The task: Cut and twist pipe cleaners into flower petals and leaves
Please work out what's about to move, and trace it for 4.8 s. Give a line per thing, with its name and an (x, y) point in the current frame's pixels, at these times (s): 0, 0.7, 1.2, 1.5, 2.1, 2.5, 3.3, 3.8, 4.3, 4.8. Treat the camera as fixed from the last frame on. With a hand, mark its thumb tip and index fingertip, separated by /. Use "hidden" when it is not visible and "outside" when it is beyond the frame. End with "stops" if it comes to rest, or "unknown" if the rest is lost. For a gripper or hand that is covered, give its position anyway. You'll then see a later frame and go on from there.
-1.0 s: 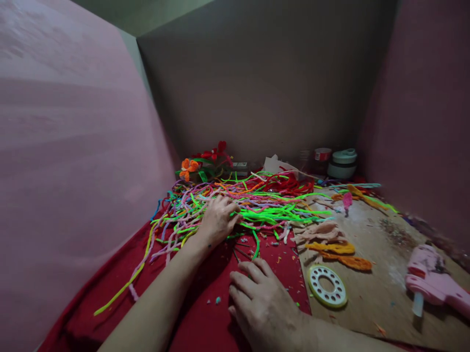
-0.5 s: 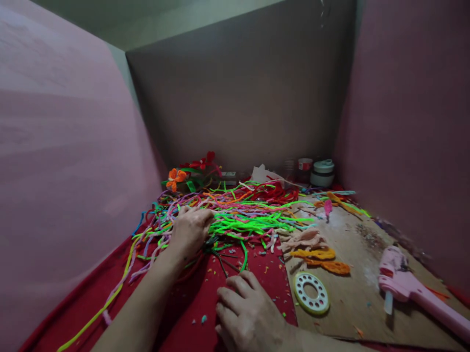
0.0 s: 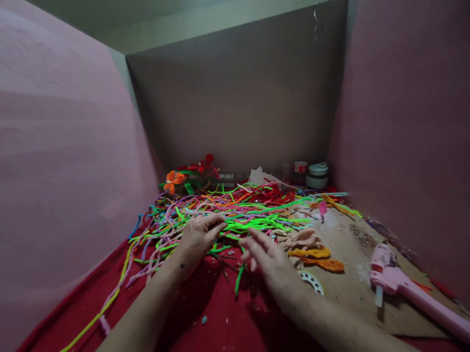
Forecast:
green pipe cleaner: (235, 226) (266, 228) (272, 227) (279, 223) (266, 250) (250, 270) (244, 258) (245, 264) (244, 268) (244, 269)
left hand: (225, 225)/(226, 227) (234, 246)/(226, 258) (233, 250)/(228, 259) (238, 250)/(236, 257) (234, 227)/(230, 230) (246, 233)/(243, 234) (235, 221)/(236, 228) (239, 225)/(241, 233) (241, 230)/(244, 242) (229, 224)/(234, 224)
right hand: (249, 240)/(242, 234) (303, 195)/(300, 197) (308, 191)/(300, 192) (280, 212)/(277, 206) (261, 234)/(256, 237) (248, 267)/(243, 269) (249, 258)/(253, 263) (245, 270)/(248, 276) (243, 281)/(246, 297) (248, 270)/(250, 270)

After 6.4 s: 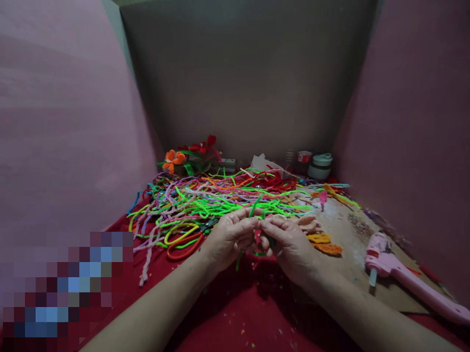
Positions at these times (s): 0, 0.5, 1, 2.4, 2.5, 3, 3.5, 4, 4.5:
green pipe cleaner: (259, 233) (248, 222) (246, 233) (243, 215) (224, 205) hidden hidden hidden hidden
left hand: (257, 219)/(264, 216) (242, 205)/(245, 204) (237, 205)/(239, 208) (209, 189)/(215, 193) (193, 182)/(199, 185) (157, 173)/(150, 168) (216, 216)/(211, 205) (199, 199)/(191, 193) (164, 181)/(159, 179)
right hand: (262, 221)/(260, 232) (256, 230)/(253, 230) (250, 237)/(253, 248) (276, 211)/(275, 213) (281, 209)/(278, 210) (268, 221)/(264, 225) (247, 216)/(251, 227) (230, 217)/(221, 203) (237, 219)/(220, 206)

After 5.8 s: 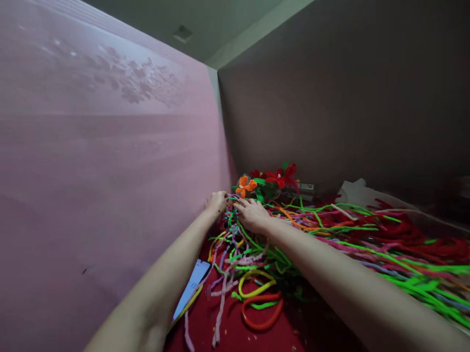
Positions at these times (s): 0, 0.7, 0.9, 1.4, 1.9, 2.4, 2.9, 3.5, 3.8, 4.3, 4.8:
green pipe cleaner: (229, 198) (208, 194) (205, 194) (227, 190) (253, 250) (288, 274) (319, 323) outside (344, 339) (351, 306) (351, 309)
red pipe cleaner flower with green leaf: (283, 178) (280, 187) (280, 195) (283, 199) stops
left hand: (228, 204)/(226, 199) (190, 182)/(195, 183) (179, 180)/(188, 181) (207, 182)/(207, 188) (217, 223)/(223, 231) (247, 234)/(246, 242) (282, 269)/(276, 270) (325, 249)/(318, 263) (296, 220)/(301, 229) (328, 262)/(330, 269) (313, 239)/(315, 241)
right hand: (238, 217)/(234, 207) (239, 220)/(244, 215) (243, 219)/(243, 214) (233, 213)/(229, 208) (283, 289)/(288, 296) (317, 325)/(327, 351) outside outside outside outside outside

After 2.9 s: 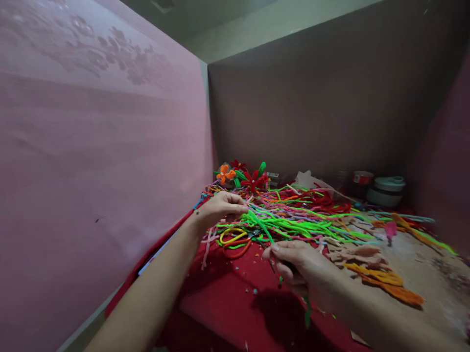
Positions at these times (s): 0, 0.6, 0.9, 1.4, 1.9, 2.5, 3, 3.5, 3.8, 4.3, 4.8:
green pipe cleaner: (266, 232) (276, 252) (277, 240) (283, 227) (282, 227) (284, 227) (296, 228) (292, 204) (310, 206) (335, 217) (307, 226)
green pipe cleaner: hidden hidden hidden hidden hidden hidden hidden (293, 225) (296, 218) (313, 217) (291, 232)
left hand: (250, 210)/(246, 214) (274, 201)/(270, 210) (260, 188)/(263, 195) (278, 219)/(279, 223) (272, 207)/(273, 208) (274, 200)/(275, 198) (281, 225)/(282, 228) (286, 221)/(285, 226) (278, 220)/(278, 226) (311, 222)/(313, 227) (298, 221)/(296, 226)
right hand: (269, 246)/(265, 255) (288, 275)/(282, 284) (293, 264)/(286, 273) (299, 265)/(285, 275) (298, 264)/(285, 275) (298, 263)/(286, 272) (309, 257)/(300, 261) (301, 223)/(306, 234) (312, 225)/(328, 236) (331, 233)/(332, 239) (313, 231)/(306, 236)

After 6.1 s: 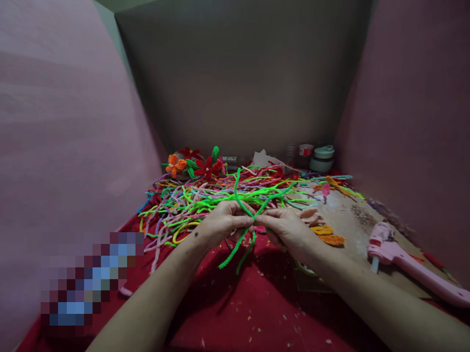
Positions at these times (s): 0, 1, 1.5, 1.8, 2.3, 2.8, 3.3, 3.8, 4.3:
green pipe cleaner: (253, 217) (262, 228) (258, 222) (254, 221) (252, 214) (247, 215) (252, 227) (262, 222) (259, 223)
green pipe cleaner: (253, 219) (258, 224) (253, 216) (247, 213) (248, 208) (242, 216) (250, 226) (258, 225) (258, 226)
left hand: (257, 221)/(258, 219) (256, 228)/(255, 225) (258, 215)/(260, 215) (250, 206)/(248, 213) (253, 210)/(250, 212) (246, 205)/(238, 211) (252, 213)/(252, 216) (256, 221)/(262, 215) (259, 224)/(254, 227)
right hand: (254, 216)/(262, 229) (258, 217)/(262, 226) (254, 226)/(252, 231) (254, 227)/(256, 231) (255, 220)/(262, 230) (256, 225)/(261, 235) (258, 241)/(256, 242) (260, 222)/(262, 224) (262, 226)/(264, 236)

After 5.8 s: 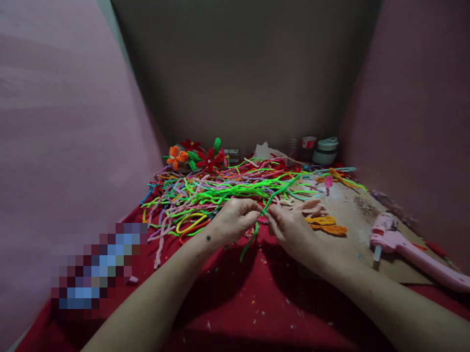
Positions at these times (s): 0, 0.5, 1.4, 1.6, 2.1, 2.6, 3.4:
green pipe cleaner: (264, 212) (259, 218) (264, 213) (265, 216) (266, 224) (271, 213) (244, 208)
green pipe cleaner: (262, 214) (257, 218) (260, 213) (262, 214) (263, 223) (269, 213) (242, 209)
left hand: (257, 215)/(265, 220) (258, 209)/(261, 207) (265, 208)/(257, 215) (259, 198)/(249, 206) (248, 189)/(240, 192) (240, 185)/(238, 188) (243, 190)/(234, 202)
right hand: (269, 216)/(268, 226) (262, 223)/(263, 231) (260, 213)/(272, 233) (259, 213)/(258, 228) (259, 221)/(252, 230) (266, 212)/(259, 216) (252, 233)/(246, 241)

